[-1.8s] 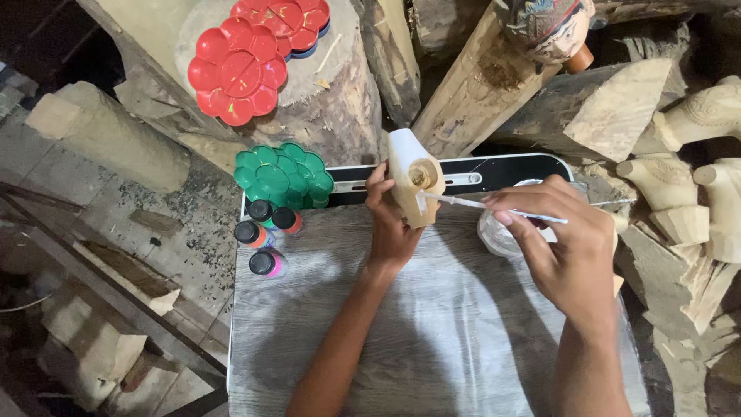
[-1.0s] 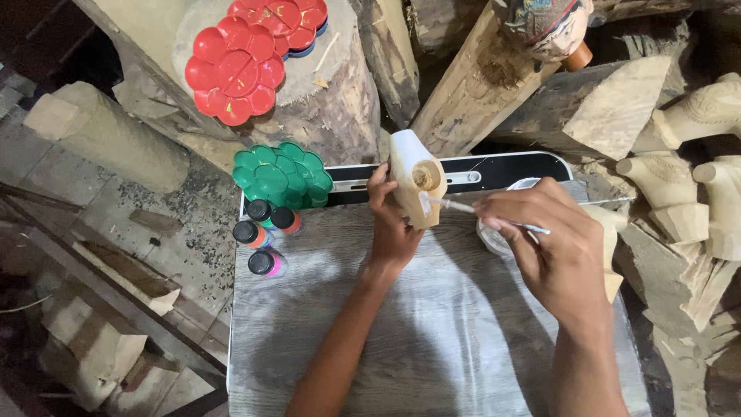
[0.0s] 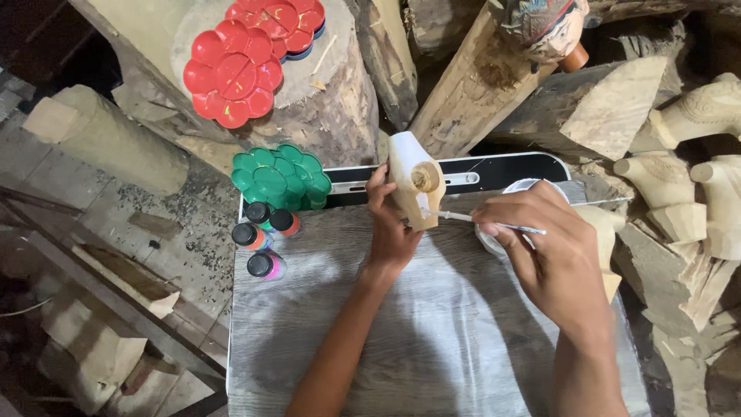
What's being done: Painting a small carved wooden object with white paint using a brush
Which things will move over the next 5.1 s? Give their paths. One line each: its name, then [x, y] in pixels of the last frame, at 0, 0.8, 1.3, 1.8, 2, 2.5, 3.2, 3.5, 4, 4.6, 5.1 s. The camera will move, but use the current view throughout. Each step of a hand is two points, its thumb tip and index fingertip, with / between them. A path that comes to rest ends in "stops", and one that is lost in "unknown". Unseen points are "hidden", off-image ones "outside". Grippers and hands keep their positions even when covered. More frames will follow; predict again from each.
thin white paintbrush: [486, 221] [491, 216] [487, 215] [488, 218] [495, 223] [493, 225] [492, 213] [499, 211] [491, 203] [547, 196] [529, 197]
right hand: [489, 225]/[478, 223] [497, 214]/[494, 215] [491, 216]/[483, 217] [492, 219]/[481, 220] [498, 222]/[490, 220] [498, 225]/[490, 220] [496, 211]/[488, 215] [501, 212]/[493, 210] [501, 200]/[492, 204] [544, 200]/[538, 204] [519, 200]/[528, 207]

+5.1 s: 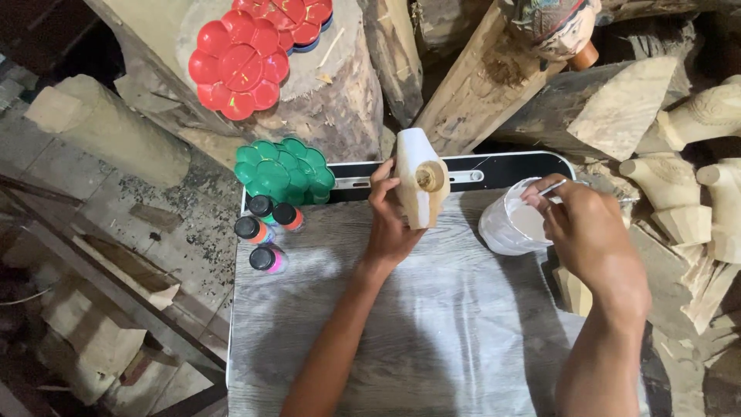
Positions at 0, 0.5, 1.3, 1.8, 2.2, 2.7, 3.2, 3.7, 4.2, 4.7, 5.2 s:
thin white paintbrush: [537, 196] [591, 182] [557, 195] [583, 186] [594, 187] [502, 196] [511, 205] [497, 205] [500, 202] [497, 205] [489, 215]
left hand: [438, 211]/[396, 182] [439, 211]/[397, 181] [437, 212]/[396, 181] [436, 210]/[396, 182] [438, 212]/[397, 182] [439, 210]/[411, 182] [439, 216]/[405, 180] [441, 209]/[399, 177] [441, 209]/[398, 177] [436, 206]/[395, 178] [436, 202]/[392, 177]
right hand: [527, 199]/[536, 206] [597, 171]/[596, 178] [551, 200]/[551, 202] [585, 181]/[577, 188] [609, 177]/[603, 181] [516, 195]/[506, 202] [522, 200]/[511, 203] [505, 206]/[495, 205] [509, 199]/[498, 203] [503, 204]/[494, 204] [504, 214]/[490, 215]

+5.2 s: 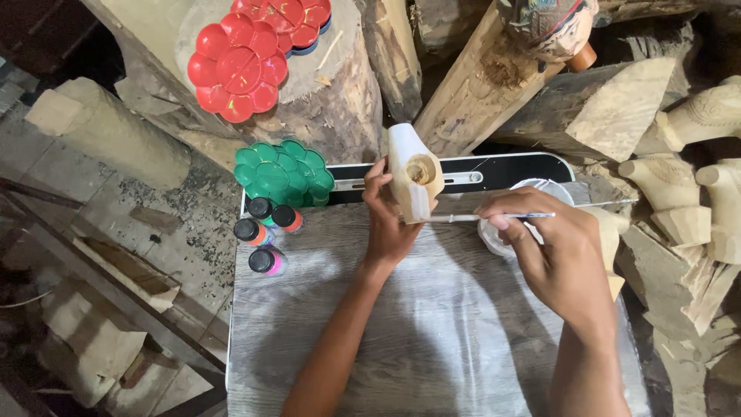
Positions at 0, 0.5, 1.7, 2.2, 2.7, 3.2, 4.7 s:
carved wooden puppet torso, partly painted white: [413, 173] [413, 173] [418, 175] [421, 176] [422, 177] [422, 178] [437, 188]
thin white paintbrush: [486, 217] [497, 213] [499, 206] [495, 212] [504, 200] [504, 194] [511, 192]
left hand: [434, 203]/[389, 179] [434, 206]/[390, 178] [439, 206]/[394, 179] [440, 210]/[397, 178] [440, 210]/[398, 181] [443, 211]/[398, 180] [447, 225]/[417, 189]
right hand: [500, 215]/[487, 216] [512, 207]/[496, 212] [511, 200]/[499, 210] [508, 204]/[496, 213] [517, 195]/[499, 198] [515, 188]/[500, 191] [524, 186]/[507, 189]

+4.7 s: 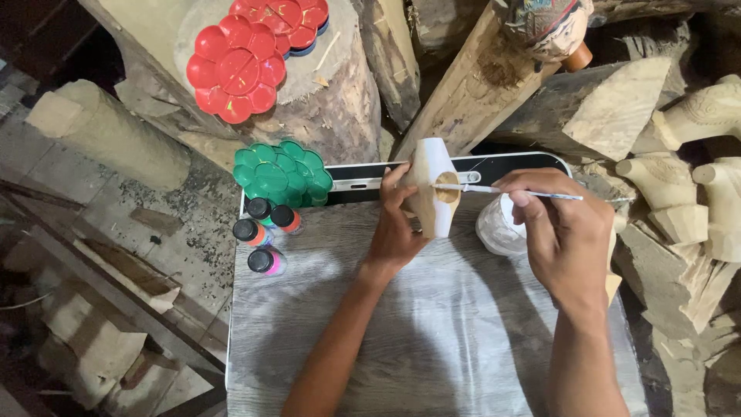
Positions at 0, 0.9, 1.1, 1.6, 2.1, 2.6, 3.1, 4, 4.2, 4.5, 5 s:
right hand: [519, 185]/[502, 188] [504, 193]/[497, 199] [507, 194]/[496, 201] [510, 194]/[504, 205] [509, 193]/[500, 201] [514, 189]/[504, 197] [517, 189]/[502, 195] [519, 185]/[503, 195] [516, 184]/[501, 191] [521, 183]/[505, 190] [522, 180]/[506, 188]

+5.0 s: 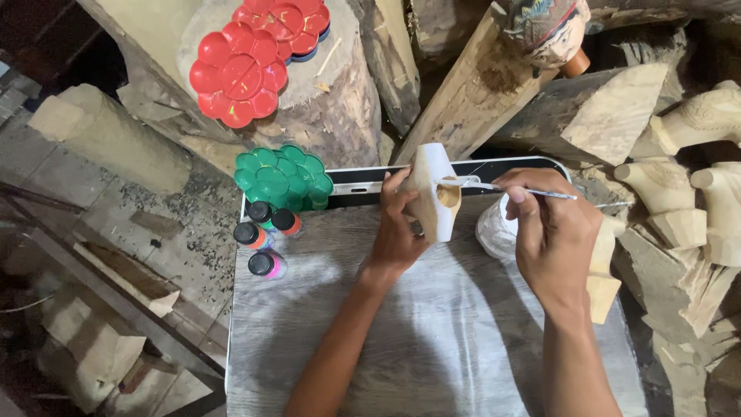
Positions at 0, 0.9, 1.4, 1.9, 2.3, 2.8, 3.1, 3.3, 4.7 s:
thin white paintbrush: [505, 189] [498, 199] [500, 197] [502, 199] [503, 194] [500, 196] [499, 200] stops
right hand: [521, 183]/[505, 191] [509, 193]/[495, 198] [512, 191]/[500, 198] [511, 191]/[502, 199] [513, 186]/[503, 194] [501, 190]/[503, 198] [496, 195]/[502, 203] [494, 195]/[497, 203] [503, 195]/[502, 204]

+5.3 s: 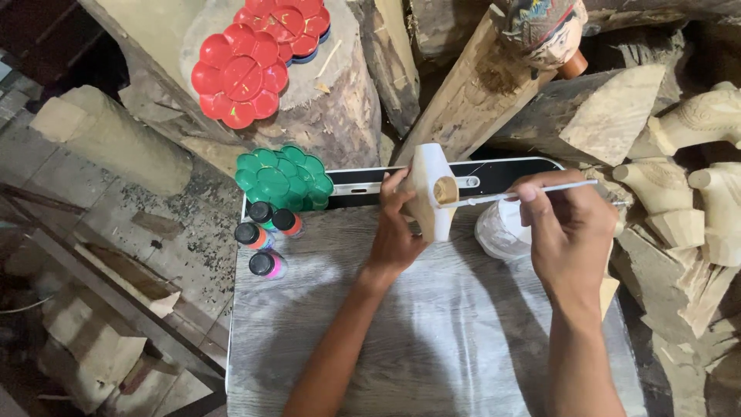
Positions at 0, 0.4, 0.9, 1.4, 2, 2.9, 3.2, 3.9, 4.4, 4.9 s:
carved wooden puppet torso, partly painted white: [433, 192] [435, 194] [435, 194] [435, 194] [436, 195] [436, 195] [431, 191] [422, 184] [418, 181] [413, 177]
thin white paintbrush: [516, 195] [504, 194] [502, 199] [503, 191] [502, 191] [496, 208] [496, 209] [488, 216] [494, 209] [488, 207]
left hand: [444, 227]/[413, 191] [445, 228]/[415, 193] [444, 223]/[416, 197] [446, 225]/[417, 198] [445, 227]/[418, 197] [445, 224]/[419, 197] [443, 229]/[411, 192] [439, 224]/[401, 188] [435, 220]/[394, 183] [434, 209]/[390, 182]
right hand: [527, 180]/[522, 194] [506, 185]/[505, 195] [508, 190]/[505, 200] [512, 181]/[506, 191] [508, 184]/[503, 191] [499, 200]/[496, 211] [498, 201]/[497, 211] [491, 210]/[491, 217] [497, 202]/[493, 209] [492, 200]/[491, 209]

